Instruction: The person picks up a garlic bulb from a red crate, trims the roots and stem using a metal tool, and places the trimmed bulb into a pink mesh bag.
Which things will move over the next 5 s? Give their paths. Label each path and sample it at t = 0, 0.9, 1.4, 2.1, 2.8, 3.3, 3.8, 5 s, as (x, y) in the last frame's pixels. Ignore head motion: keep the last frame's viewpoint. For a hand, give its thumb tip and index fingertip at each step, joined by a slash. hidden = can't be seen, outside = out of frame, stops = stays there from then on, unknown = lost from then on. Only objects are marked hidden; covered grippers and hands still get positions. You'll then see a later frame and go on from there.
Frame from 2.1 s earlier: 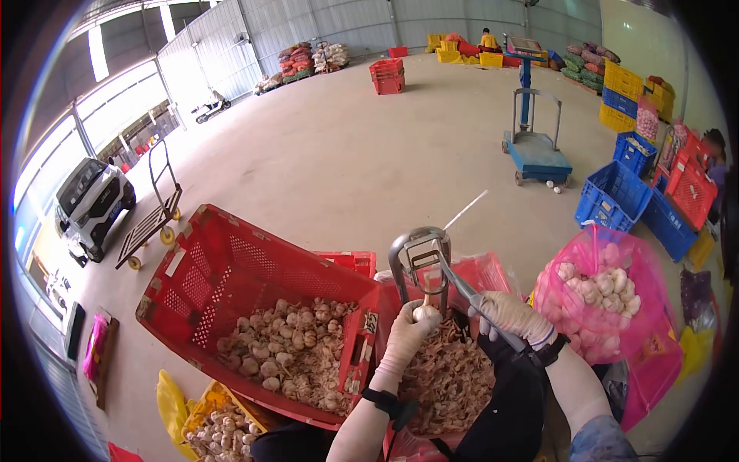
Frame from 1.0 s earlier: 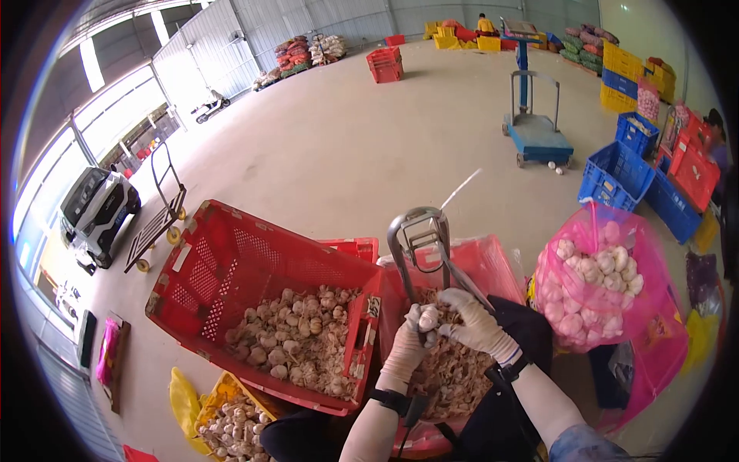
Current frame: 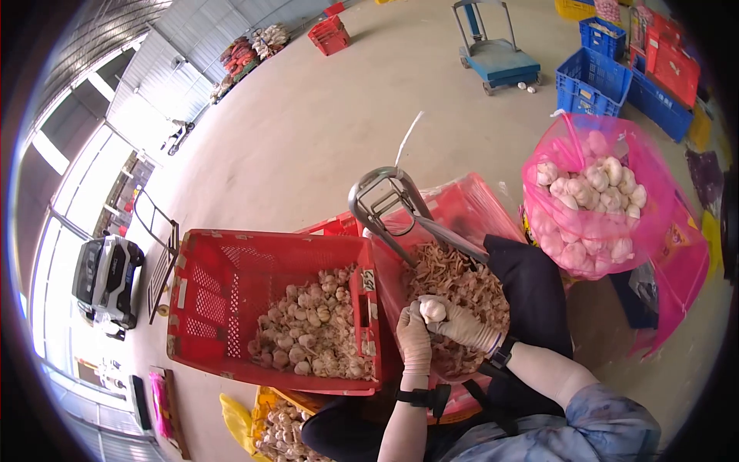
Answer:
white garlic bulb: (433, 310) (443, 315) (436, 311) (438, 316) (449, 320) (445, 319) (443, 318) (424, 315)
left hand: (411, 303)/(425, 307) (433, 319)/(427, 303) (435, 321)/(429, 309) (429, 317)/(428, 313) (409, 321)/(405, 314) (437, 326)/(438, 314) (426, 317)/(427, 311) (422, 315)/(421, 322)
right hand: (426, 326)/(422, 301) (447, 309)/(442, 321) (439, 302)/(434, 316) (442, 300)/(443, 321) (449, 299)/(436, 328) (445, 292)/(431, 323) (436, 306)/(426, 316) (427, 326)/(418, 305)

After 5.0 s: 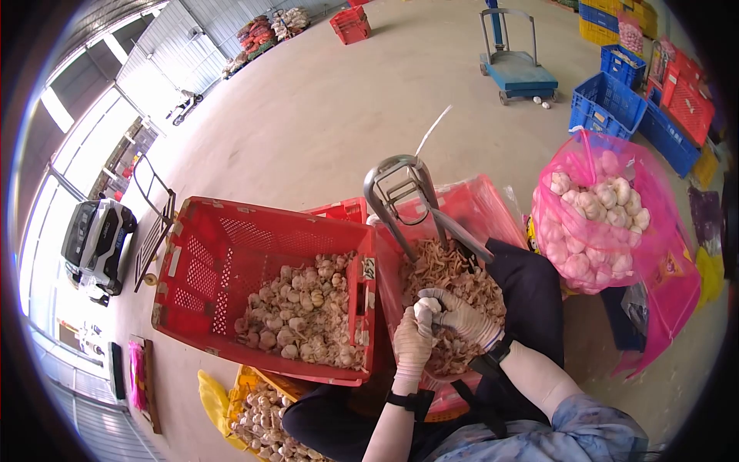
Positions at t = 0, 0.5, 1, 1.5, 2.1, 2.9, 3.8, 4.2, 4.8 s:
white garlic bulb: (426, 308) (425, 310) (424, 307) (431, 316) (414, 313) (432, 311) (431, 316) (434, 319) (447, 314)
left hand: (424, 308)/(420, 315) (413, 306)/(419, 306) (408, 305)/(420, 302) (442, 322)/(432, 301) (414, 315)/(412, 302) (420, 323)/(423, 324) (442, 318)/(421, 324) (436, 332)/(432, 334) (441, 328)/(435, 314)
right hand: (430, 319)/(421, 297) (430, 314)/(418, 300) (421, 312)/(419, 295) (430, 304)/(423, 309) (422, 322)/(415, 299) (430, 317)/(420, 304) (436, 303)/(419, 301) (436, 302)/(425, 319) (449, 292)/(439, 306)

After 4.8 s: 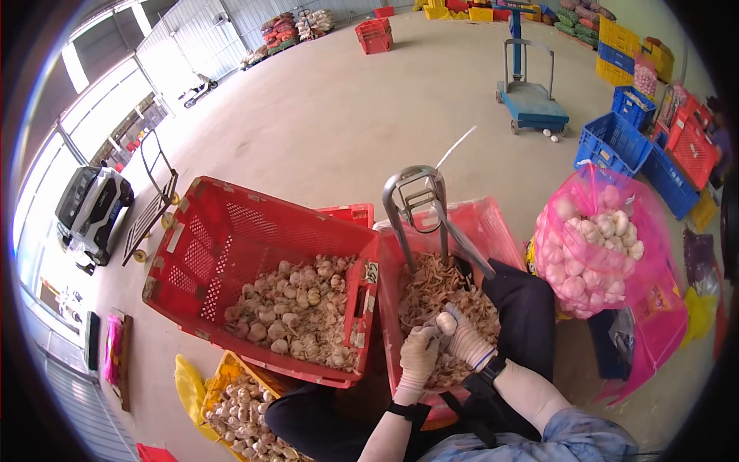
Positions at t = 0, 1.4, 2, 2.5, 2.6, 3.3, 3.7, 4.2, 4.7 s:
white garlic bulb: (446, 323) (536, 258) hidden hidden hidden hidden hidden hidden hidden
small garlic bulb: hidden hidden hidden hidden (307, 295) (295, 339) hidden hidden hidden
long-stemmed garlic bulb: hidden hidden hidden hidden hidden hidden (302, 279) (311, 293) (317, 329)
left hand: (440, 336)/(436, 322) (395, 342)/(398, 340) (412, 370)/(416, 347) (307, 337)/(301, 326) (290, 337)/(293, 330) (294, 333)/(297, 327) (213, 400)/(210, 374) (232, 366)/(237, 355) (326, 338)/(309, 317)
right hand: (450, 303)/(439, 315) (570, 253)/(523, 241) (417, 345)/(419, 341) (312, 315)/(314, 312) (309, 302)/(307, 293) (288, 319)/(306, 324) (306, 281)/(304, 276) (315, 297)/(307, 293) (326, 333)/(315, 318)

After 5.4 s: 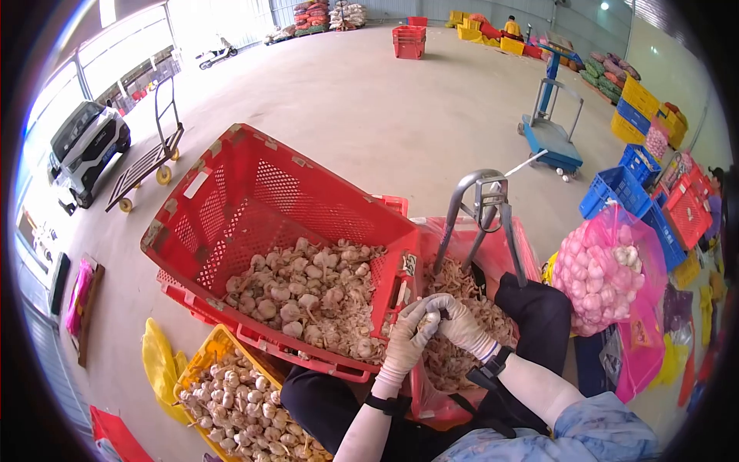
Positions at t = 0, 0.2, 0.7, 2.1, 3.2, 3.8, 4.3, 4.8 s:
long-stemmed garlic bulb: (428, 321) (429, 320) (430, 320) (434, 331) (423, 324) (415, 324) (423, 332) (419, 336)
left hand: (439, 325)/(431, 300) (432, 319)/(436, 307) (428, 313)/(436, 313) (433, 330)/(440, 323) (422, 323)/(426, 319) (402, 313)/(419, 315) (411, 317)/(426, 324) (402, 312)/(423, 331)
right hand: (428, 322)/(430, 309) (432, 326)/(433, 313) (436, 330)/(431, 311) (437, 326)/(436, 320) (433, 317)/(433, 315) (445, 310)/(445, 308) (434, 329)/(431, 323) (430, 333)/(428, 328)

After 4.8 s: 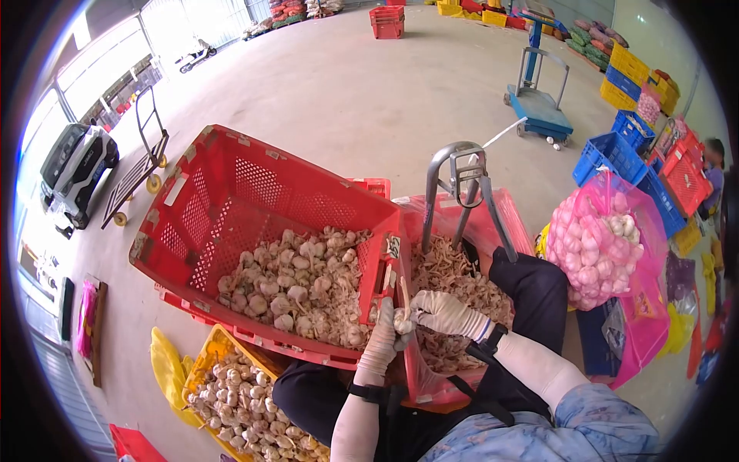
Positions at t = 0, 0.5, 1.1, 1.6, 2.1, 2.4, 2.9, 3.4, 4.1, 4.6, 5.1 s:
long-stemmed garlic bulb: (404, 321) (402, 311) (403, 327) (403, 314) (414, 321) (413, 315) (415, 328) (401, 318) (413, 322) (418, 320) (427, 311)
left hand: (384, 298)/(408, 315) (403, 305)/(403, 293) (378, 302)/(412, 316) (404, 315)/(417, 298) (418, 326)/(430, 313) (409, 315)/(420, 305) (403, 321)/(424, 315) (379, 313)/(405, 302) (413, 324)/(412, 307) (421, 328)/(416, 305) (437, 318)/(427, 297)
right hand: (415, 318)/(413, 312) (415, 302)/(419, 295) (418, 325)/(399, 311) (415, 314)/(414, 304) (435, 296)/(432, 290) (436, 309)/(433, 308) (429, 317)/(420, 302) (427, 324)/(434, 314) (418, 326)/(405, 316) (437, 312)/(426, 306) (430, 324)/(431, 298)

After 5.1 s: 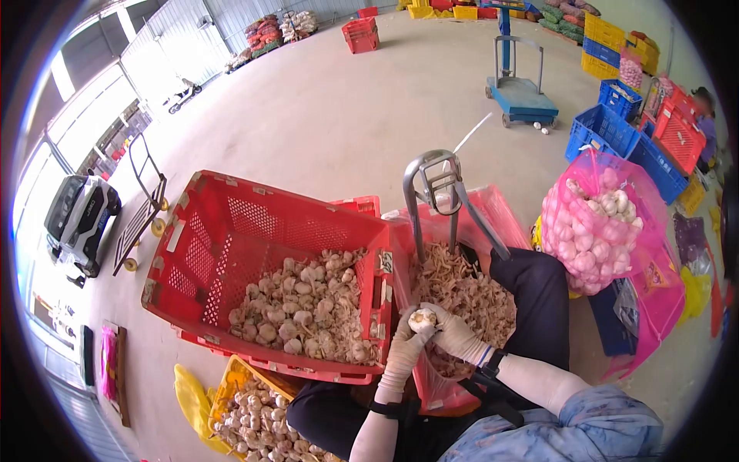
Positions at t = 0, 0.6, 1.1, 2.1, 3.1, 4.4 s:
long-stemmed garlic bulb: (421, 321) (444, 267) (452, 227) (448, 232) (446, 266) (451, 233)
left hand: (430, 327)/(420, 307) (454, 272)/(445, 254) (464, 230)/(456, 220) (464, 236)/(443, 220) (461, 266)/(452, 249) (454, 227)/(459, 231)
right hand: (426, 332)/(424, 307) (489, 226)/(491, 212) (496, 221)/(494, 234) (478, 232)/(481, 232) (470, 275)/(474, 271) (478, 224)/(477, 226)

